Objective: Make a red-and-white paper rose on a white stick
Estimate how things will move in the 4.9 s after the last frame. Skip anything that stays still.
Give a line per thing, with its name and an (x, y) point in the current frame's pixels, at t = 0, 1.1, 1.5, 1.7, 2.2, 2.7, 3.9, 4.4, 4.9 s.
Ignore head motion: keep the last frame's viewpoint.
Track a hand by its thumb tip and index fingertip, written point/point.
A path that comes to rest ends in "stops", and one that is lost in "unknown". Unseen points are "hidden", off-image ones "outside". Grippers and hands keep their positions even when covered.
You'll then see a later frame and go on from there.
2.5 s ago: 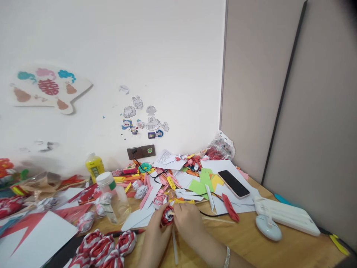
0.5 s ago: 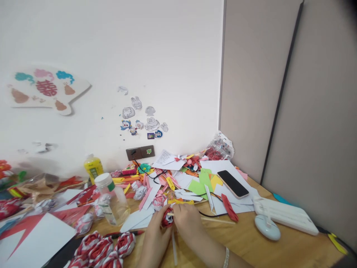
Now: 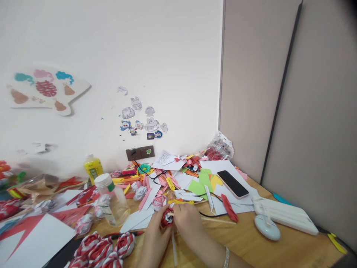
right hand: (180, 208)/(176, 213) (180, 210)/(176, 213) (179, 210)/(176, 213) (178, 211)/(176, 213) (177, 210)/(175, 212) (179, 206)/(177, 205) (172, 208)/(172, 208) (174, 206)/(173, 206) (173, 206)/(175, 210)

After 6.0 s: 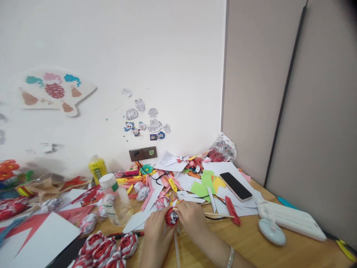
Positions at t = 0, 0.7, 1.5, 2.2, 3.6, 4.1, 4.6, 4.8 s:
red-and-white paper rose: (171, 217) (172, 217) (172, 217) (171, 217) (170, 215) (170, 210) (165, 208) (164, 208)
thin wooden stick: (208, 214) (208, 214) (207, 214) (208, 215) (206, 211) (207, 211) (206, 210) (205, 207)
left hand: (173, 222)/(171, 208) (173, 222)/(171, 208) (172, 222)/(171, 208) (170, 223)/(171, 209) (168, 223)/(168, 207) (172, 217)/(166, 203) (169, 213)/(160, 204) (170, 212)/(163, 201)

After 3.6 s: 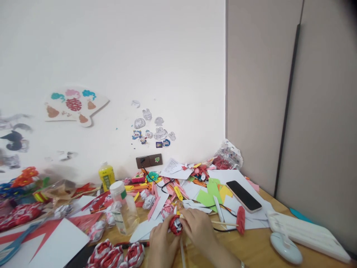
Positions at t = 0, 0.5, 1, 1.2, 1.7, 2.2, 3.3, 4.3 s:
red-and-white paper rose: (176, 225) (176, 220) (171, 217) (171, 218) (170, 222) (174, 220) stops
thin wooden stick: (213, 222) (215, 222) (214, 220) (213, 217) (214, 227) (213, 232) (215, 236) (215, 240)
left hand: (175, 234)/(175, 217) (179, 227)/(172, 212) (176, 222)/(167, 213) (177, 222)/(169, 210) (178, 224)/(168, 214) (176, 227)/(171, 210) (174, 230)/(170, 215) (173, 231)/(171, 216)
right hand: (182, 218)/(179, 215) (186, 211)/(183, 214) (184, 212)/(183, 214) (183, 214)/(180, 214) (186, 214)/(182, 214) (183, 218)/(176, 213) (183, 215)/(178, 216) (183, 217)/(182, 223)

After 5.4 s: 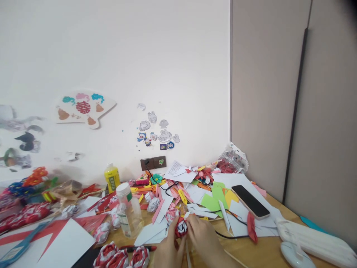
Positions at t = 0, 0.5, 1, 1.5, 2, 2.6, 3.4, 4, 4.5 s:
thin wooden stick: (226, 252) (226, 245) (224, 243) (225, 245) (227, 248) (224, 236) stops
right hand: (190, 220)/(188, 228) (190, 216)/(190, 221) (188, 219)/(188, 222) (188, 219)/(190, 222) (188, 219)/(190, 219) (189, 218)/(190, 218) (188, 219)/(190, 223) stops

